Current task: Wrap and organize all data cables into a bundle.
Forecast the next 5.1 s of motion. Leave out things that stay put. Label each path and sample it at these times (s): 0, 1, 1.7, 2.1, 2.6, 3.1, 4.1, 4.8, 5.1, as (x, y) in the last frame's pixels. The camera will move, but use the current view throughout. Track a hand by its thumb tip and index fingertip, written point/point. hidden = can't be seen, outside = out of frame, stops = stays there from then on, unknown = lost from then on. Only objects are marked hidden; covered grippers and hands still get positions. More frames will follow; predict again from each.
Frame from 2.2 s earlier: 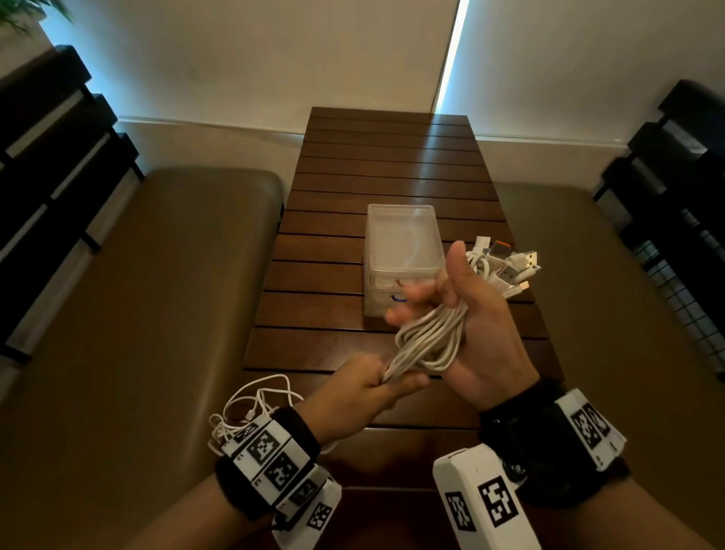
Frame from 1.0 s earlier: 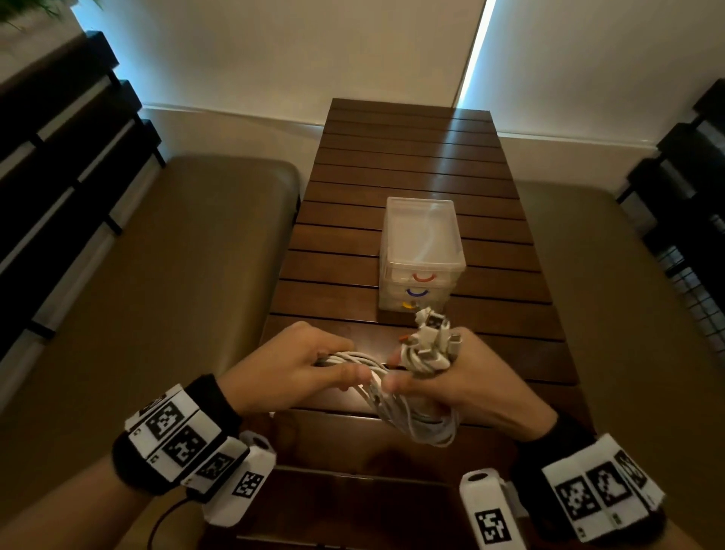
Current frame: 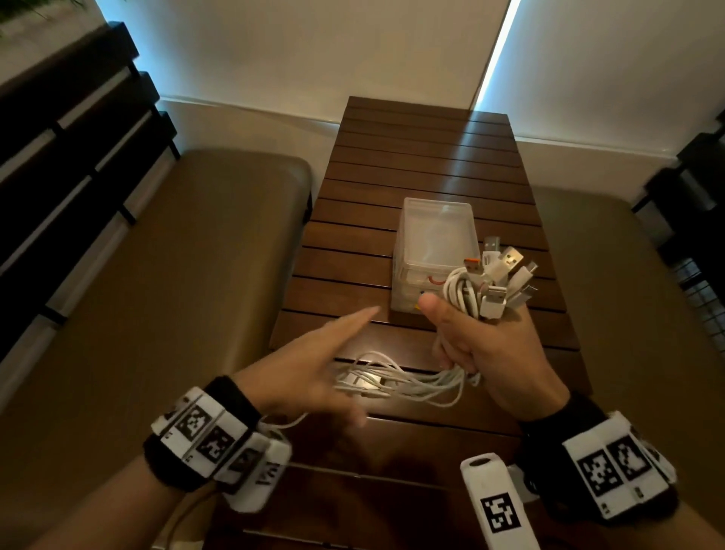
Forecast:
bundle of white data cables: (467, 312) (408, 362) (394, 349) (404, 371) (416, 371) (417, 339) (455, 314) (451, 320) (452, 326)
left hand: (369, 425)/(381, 314) (393, 402)/(387, 402) (403, 381)/(404, 359) (391, 393)/(383, 393) (372, 391)/(339, 383) (368, 361)/(330, 372) (379, 329)/(370, 358) (425, 311)/(439, 362) (426, 338)/(428, 335)
right hand: (423, 300)/(458, 328) (366, 394)/(381, 368) (372, 406)/(360, 331) (381, 405)/(386, 390) (391, 403)/(407, 403) (394, 371)/(407, 365) (412, 332)/(432, 337) (418, 313)/(415, 268) (428, 323)/(393, 306)

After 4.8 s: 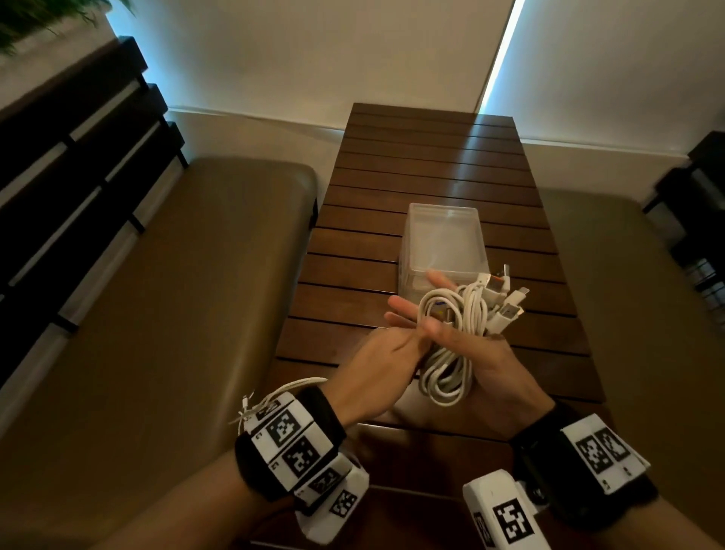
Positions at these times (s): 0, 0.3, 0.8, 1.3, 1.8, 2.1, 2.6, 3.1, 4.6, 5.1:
bundle of white data cables: (459, 329) (460, 335) (472, 326) (483, 325) (486, 332) (503, 331) (519, 319) (484, 354) (289, 266) (338, 300)
left hand: (432, 319)/(447, 372) (433, 347)/(435, 343) (432, 384)/(392, 406) (392, 408)/(349, 415) (398, 436)/(398, 320) (435, 396)/(418, 411) (432, 371)/(383, 374) (472, 377)/(444, 378) (252, 345)/(237, 330) (267, 400)/(262, 403)
right hand: (424, 322)/(421, 276) (435, 333)/(399, 315) (446, 294)/(429, 325) (443, 305)/(476, 328) (452, 311)/(480, 339) (469, 315)/(496, 343) (472, 318)/(502, 340) (449, 367)/(445, 354) (252, 312)/(227, 280) (303, 340)/(295, 313)

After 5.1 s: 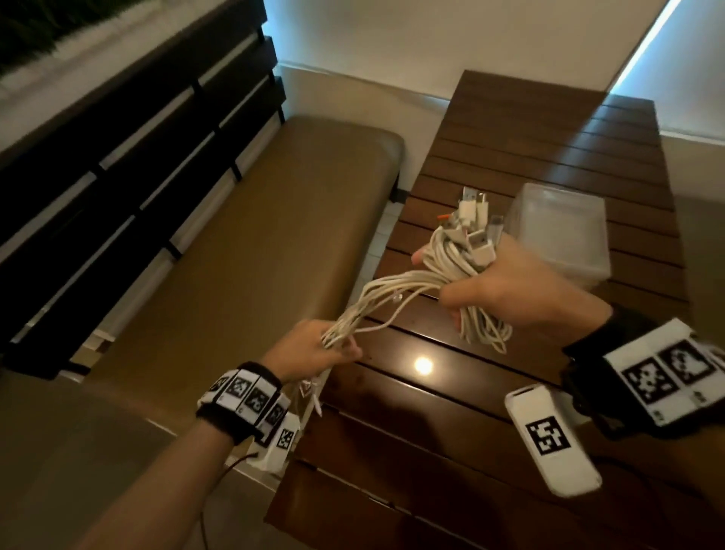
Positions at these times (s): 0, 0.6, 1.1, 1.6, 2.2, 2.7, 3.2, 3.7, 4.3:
bundle of white data cables: (455, 266) (557, 300) (582, 341) (592, 346) (660, 324) (605, 313) (580, 301) (583, 302) (596, 282)
left hand: (359, 349)/(355, 351) (528, 327)/(518, 309) (570, 366)/(535, 332) (554, 352)/(503, 325) (542, 316)/(502, 332) (547, 260)/(528, 328) (531, 297)/(529, 311) (557, 285)/(518, 339) (504, 360)/(473, 360)
right hand: (433, 296)/(421, 270) (521, 334)/(526, 316) (536, 382)/(556, 364) (540, 364)/(559, 362) (592, 333)/(626, 348) (565, 301)/(545, 286) (549, 294)/(529, 255) (548, 298)/(536, 282) (566, 285)/(562, 268)

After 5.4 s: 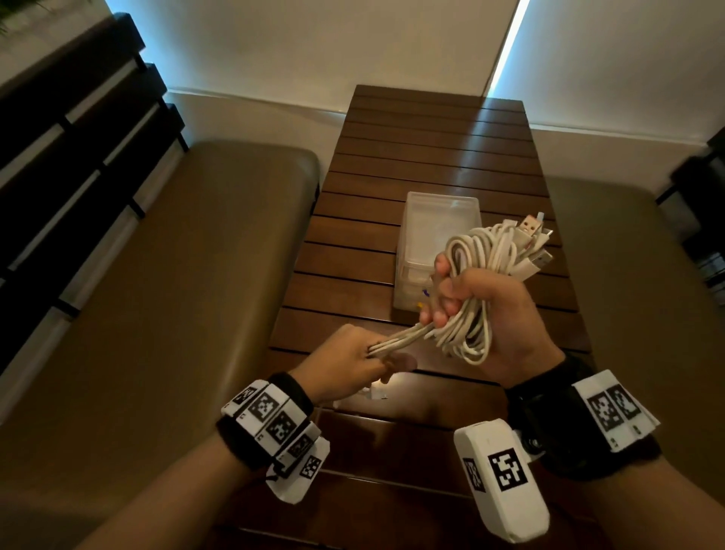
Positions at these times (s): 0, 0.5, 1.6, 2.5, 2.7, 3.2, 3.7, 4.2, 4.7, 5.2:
bundle of white data cables: (476, 284) (469, 307) (408, 341) (404, 312) (393, 303) (389, 316) (381, 331) (371, 344) (379, 341) (406, 313)
left hand: (415, 358)/(391, 380) (370, 368)/(335, 370) (409, 358)/(355, 350) (411, 362)/(377, 369) (430, 352)/(410, 356) (410, 371)/(410, 357) (408, 381)/(411, 375) (396, 403)/(407, 385) (355, 359)/(365, 332) (365, 270)/(373, 287)
right hand: (445, 293)/(435, 272) (435, 323)/(422, 299) (377, 369)/(370, 348) (391, 339)/(395, 329) (375, 324)/(375, 322) (356, 339)/(353, 313) (346, 345)/(331, 335) (338, 372)/(328, 355) (357, 374)/(359, 369) (377, 327)/(369, 324)

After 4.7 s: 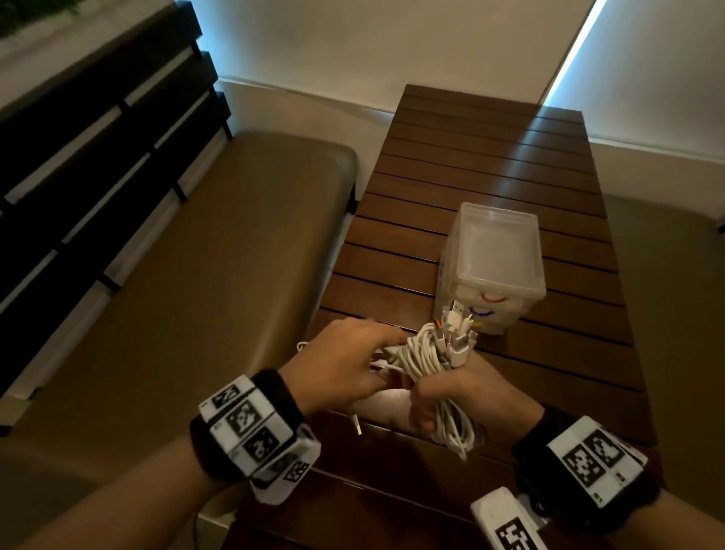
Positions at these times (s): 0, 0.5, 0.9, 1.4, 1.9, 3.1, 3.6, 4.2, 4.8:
bundle of white data cables: (436, 365) (473, 341) (457, 356) (451, 364) (457, 364) (480, 347) (467, 351) (506, 343) (490, 369)
left hand: (406, 380)/(418, 352) (432, 290)/(436, 307) (411, 286)/(416, 316) (419, 290)/(427, 305) (434, 294)/(438, 314) (445, 355)/(420, 284) (471, 361)/(430, 272) (444, 403)/(447, 421) (413, 336)/(396, 373)
right hand: (413, 399)/(420, 396) (441, 352)/(432, 347) (425, 352)/(426, 355) (416, 357)/(412, 353) (422, 362)/(415, 354) (450, 334)/(442, 335) (424, 344)/(407, 328) (496, 354)/(500, 344) (463, 400)/(445, 371)

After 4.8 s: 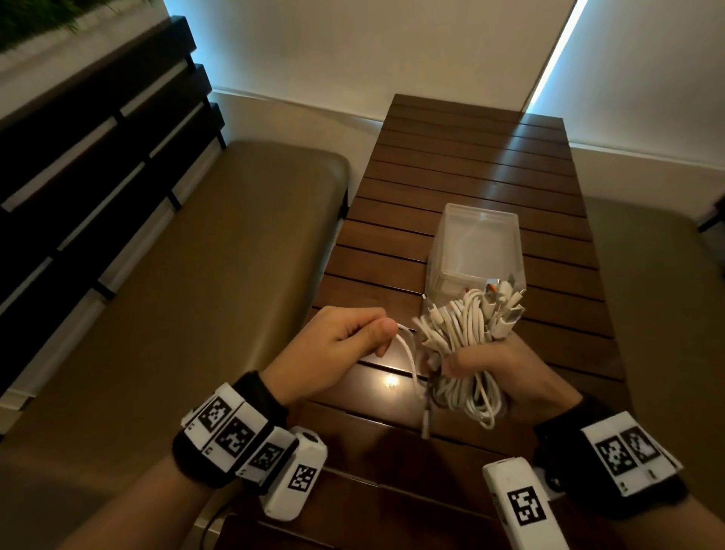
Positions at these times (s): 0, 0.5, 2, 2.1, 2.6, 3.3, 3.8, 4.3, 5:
bundle of white data cables: (467, 349) (449, 362) (451, 375) (451, 374) (463, 362) (447, 353) (435, 343) (477, 325) (460, 356)
left hand: (396, 321)/(381, 356) (411, 327)/(405, 352) (429, 321)/(421, 326) (418, 315)/(414, 325) (373, 336)/(374, 361) (417, 319)/(425, 311) (420, 310)/(421, 301) (420, 380)/(413, 402) (402, 360)/(398, 361)
right hand: (443, 379)/(427, 354) (404, 364)/(404, 341) (416, 378)/(403, 370) (419, 379)/(406, 367) (431, 373)/(425, 370) (414, 357)/(411, 340) (403, 349)/(397, 321) (456, 314)/(444, 286) (437, 373)/(428, 362)

